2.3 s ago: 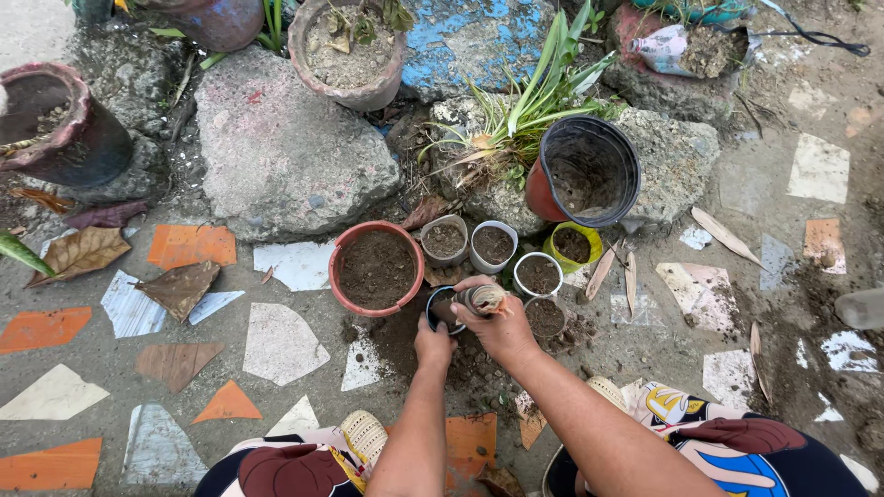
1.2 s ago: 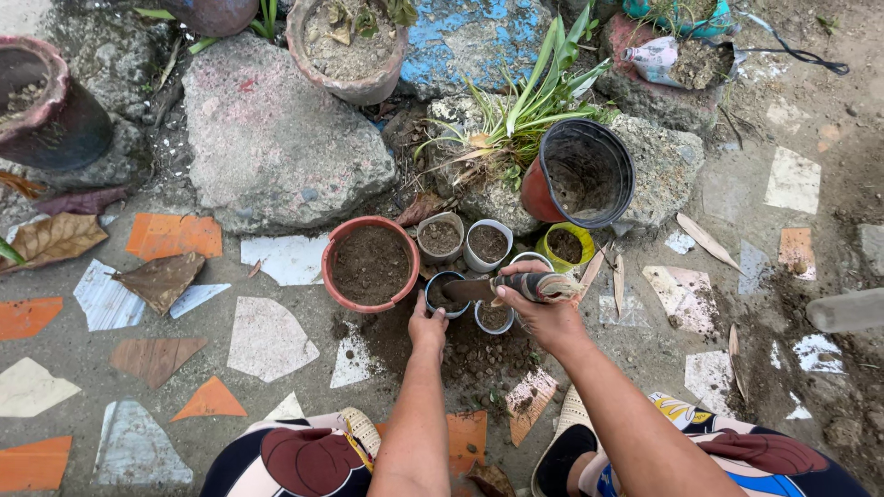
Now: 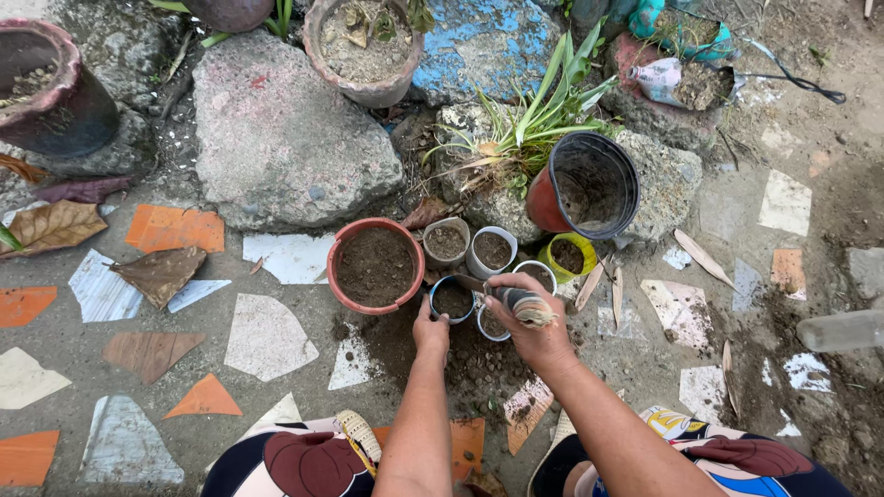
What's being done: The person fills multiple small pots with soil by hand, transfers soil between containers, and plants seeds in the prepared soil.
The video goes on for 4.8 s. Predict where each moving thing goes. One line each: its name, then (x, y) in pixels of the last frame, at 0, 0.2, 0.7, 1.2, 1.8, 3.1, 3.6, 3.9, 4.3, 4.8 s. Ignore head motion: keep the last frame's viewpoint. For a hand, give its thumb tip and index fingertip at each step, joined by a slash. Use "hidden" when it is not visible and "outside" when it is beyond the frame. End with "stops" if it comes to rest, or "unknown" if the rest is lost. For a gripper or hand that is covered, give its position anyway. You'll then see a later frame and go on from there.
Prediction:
digging knife with wrapped handle: (514, 300) (499, 313) (503, 300) (535, 297) (487, 294) (490, 282) (467, 277) (452, 266) (445, 262) (457, 271)
small blue-rimmed dark pot: (452, 300) (455, 300) (455, 298) (465, 310) (442, 326) (425, 317) stops
left hand: (447, 317)/(427, 294) (449, 318)/(431, 295) (450, 315)/(430, 294) (457, 327)/(443, 299) (420, 323)/(420, 303) (411, 334)/(397, 309) (436, 337)/(438, 323) (430, 347)/(439, 328) (434, 339)/(438, 333) (422, 339)/(402, 330)
right hand: (488, 305)/(493, 288) (475, 314)/(477, 293) (481, 308)/(484, 288) (531, 289)/(539, 277) (470, 300)/(472, 284) (464, 286)/(471, 272) (446, 286)/(452, 270) (435, 276)/(442, 259) (431, 275)/(444, 246) (444, 296)/(441, 269)

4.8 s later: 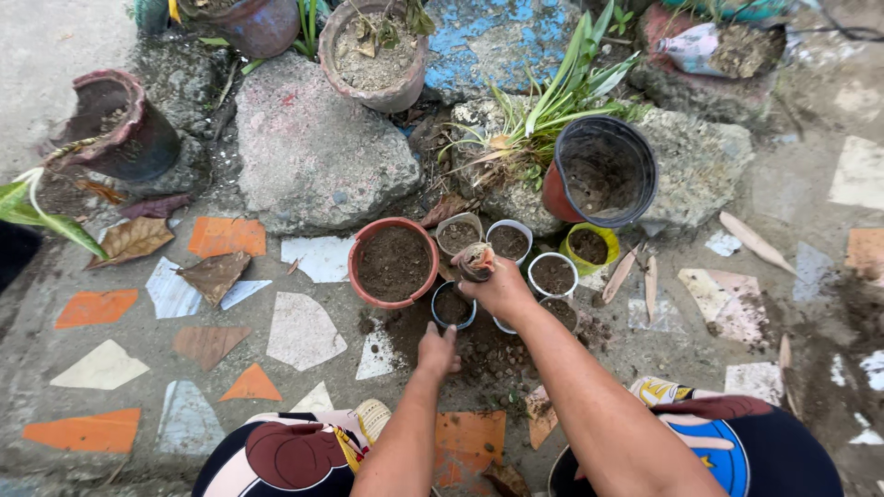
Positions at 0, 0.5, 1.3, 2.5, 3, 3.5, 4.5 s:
digging knife with wrapped handle: (474, 264) (487, 311) (481, 328) (505, 301) (521, 282) (483, 322) (490, 283)
small blue-rimmed dark pot: (453, 305) (459, 304) (467, 300) (471, 302) (467, 302) (466, 303) (458, 309)
left hand: (454, 330)/(436, 321) (451, 317)/(436, 295) (460, 319)/(442, 301) (462, 321)/(447, 305) (458, 315)/(447, 303) (457, 317)/(448, 304) (448, 321)/(435, 314)
right hand: (462, 289)/(459, 262) (469, 320)/(464, 298) (468, 329)/(458, 306) (485, 309)/(482, 289) (500, 290)/(506, 269) (476, 335)/(464, 309) (479, 303)/(470, 280)

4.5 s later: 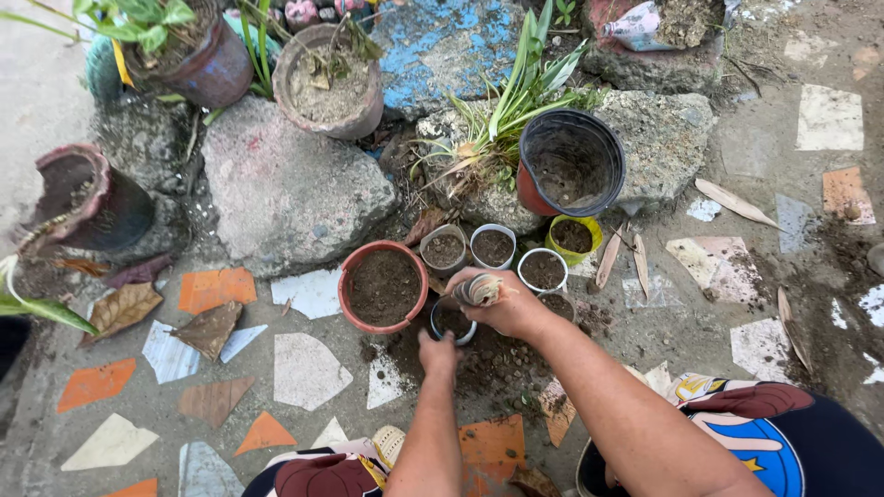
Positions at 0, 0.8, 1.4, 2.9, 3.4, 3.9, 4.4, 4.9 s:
digging knife with wrapped handle: (472, 293) (452, 317) (466, 281) (459, 272) (464, 290) (473, 289) (476, 272) (481, 280)
small blue-rimmed dark pot: (453, 320) (432, 318) (442, 294) (445, 303) (445, 314) (446, 307) (443, 313) (443, 313)
left hand: (447, 334)/(433, 329) (445, 331)/(424, 320) (451, 321)/(451, 312) (445, 346)/(435, 334) (434, 329)/(414, 309) (448, 331)/(430, 315) (423, 326)/(412, 316) (431, 333)/(423, 318)
right hand: (466, 314)/(452, 293) (453, 332)/(435, 301) (456, 295)/(453, 270) (446, 286)/(447, 264) (462, 305)/(453, 292) (463, 299)/(454, 288) (462, 289)/(460, 277) (459, 295)/(455, 283)

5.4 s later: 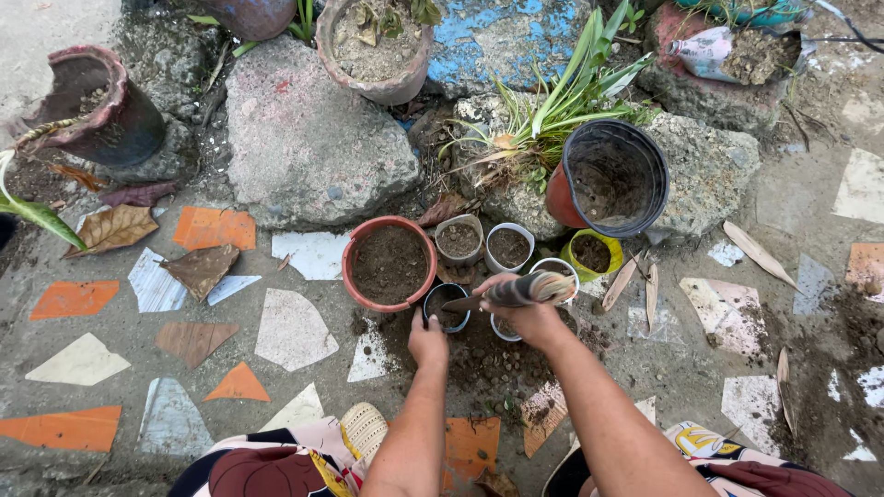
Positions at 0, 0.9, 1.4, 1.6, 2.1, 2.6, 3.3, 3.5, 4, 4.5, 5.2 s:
digging knife with wrapped handle: (508, 293) (483, 286) (484, 285) (484, 295) (499, 310) (493, 314) (478, 300) (484, 294) (470, 309) (505, 289) (540, 280)
small blue-rimmed dark pot: (446, 308) (448, 300) (455, 312) (455, 312) (453, 315) (455, 316) (455, 304) (461, 303) (454, 315) (460, 311) (465, 313)
left hand: (434, 317)/(418, 307) (461, 329)/(462, 315) (441, 335)/(433, 329) (446, 338)/(419, 324) (440, 318)/(427, 301) (455, 334)/(434, 313) (458, 307)/(455, 315) (470, 312)/(458, 314) (450, 340)/(429, 334) (450, 312)/(434, 295) (455, 324)/(440, 309)
right hand: (482, 306)/(482, 294) (461, 294)/(461, 284) (462, 293)/(462, 284) (461, 303)/(459, 292) (477, 313)/(468, 306) (464, 315)/(459, 306) (457, 303)/(454, 297) (461, 299)/(459, 288) (455, 311)/(452, 296) (474, 302)/(470, 294) (503, 287)/(505, 275)

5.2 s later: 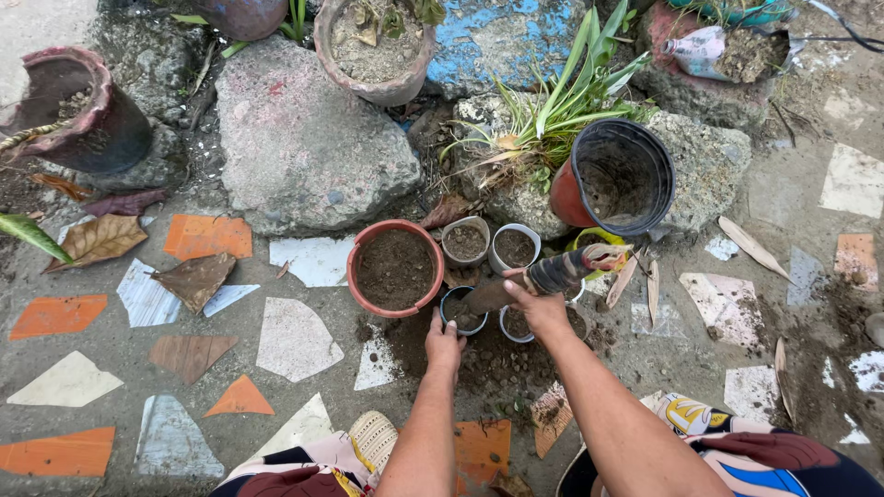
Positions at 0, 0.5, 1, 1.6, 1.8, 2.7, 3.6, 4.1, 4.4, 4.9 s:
digging knife with wrapped handle: (541, 277) (522, 277) (517, 278) (499, 310) (503, 297) (540, 280) (517, 282) (520, 303) (501, 316) (528, 287)
left hand: (453, 323)/(436, 307) (471, 325)/(464, 319) (445, 341)/(437, 333) (459, 322)/(453, 308) (460, 323)/(452, 308) (459, 323)/(458, 305) (456, 312)/(443, 296) (446, 313)/(434, 300) (455, 313)/(451, 308) (453, 315)/(454, 309)
right hand: (505, 285)/(507, 273) (491, 292)/(493, 282) (485, 297)/(484, 284) (468, 324)/(463, 315) (476, 316)/(470, 303) (499, 295)/(494, 282) (486, 290)/(481, 278) (487, 311)/(478, 303) (478, 314)/(467, 308) (494, 300)/(492, 286)

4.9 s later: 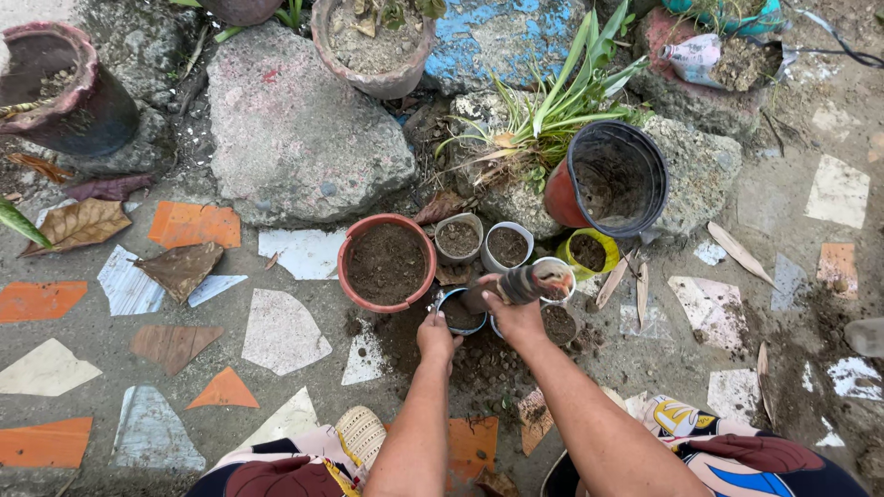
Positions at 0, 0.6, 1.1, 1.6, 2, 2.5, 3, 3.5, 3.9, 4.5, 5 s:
digging knife with wrapped handle: (517, 286) (502, 295) (511, 271) (495, 285) (509, 294) (483, 317) (492, 299) (491, 308) (511, 282) (503, 325) (491, 332)
small blue-rimmed dark pot: (463, 311) (454, 302) (458, 298) stops
left hand: (440, 314)/(440, 307) (444, 323)/(428, 302) (441, 308)/(432, 292) (446, 309)/(438, 292) (451, 311)/(444, 294) (449, 305)/(430, 289) (448, 309)/(432, 290) (451, 307)/(447, 293) (449, 306)/(434, 290) stops
right hand: (483, 298)/(481, 284) (480, 298)/(476, 283) (478, 287)/(475, 273) (474, 294)/(467, 285) (473, 296)/(469, 286) (466, 291)/(461, 283) (465, 300)/(460, 287) (484, 304)/(471, 286) (486, 292)/(477, 282) (472, 316)/(463, 304) (478, 322)/(464, 317)

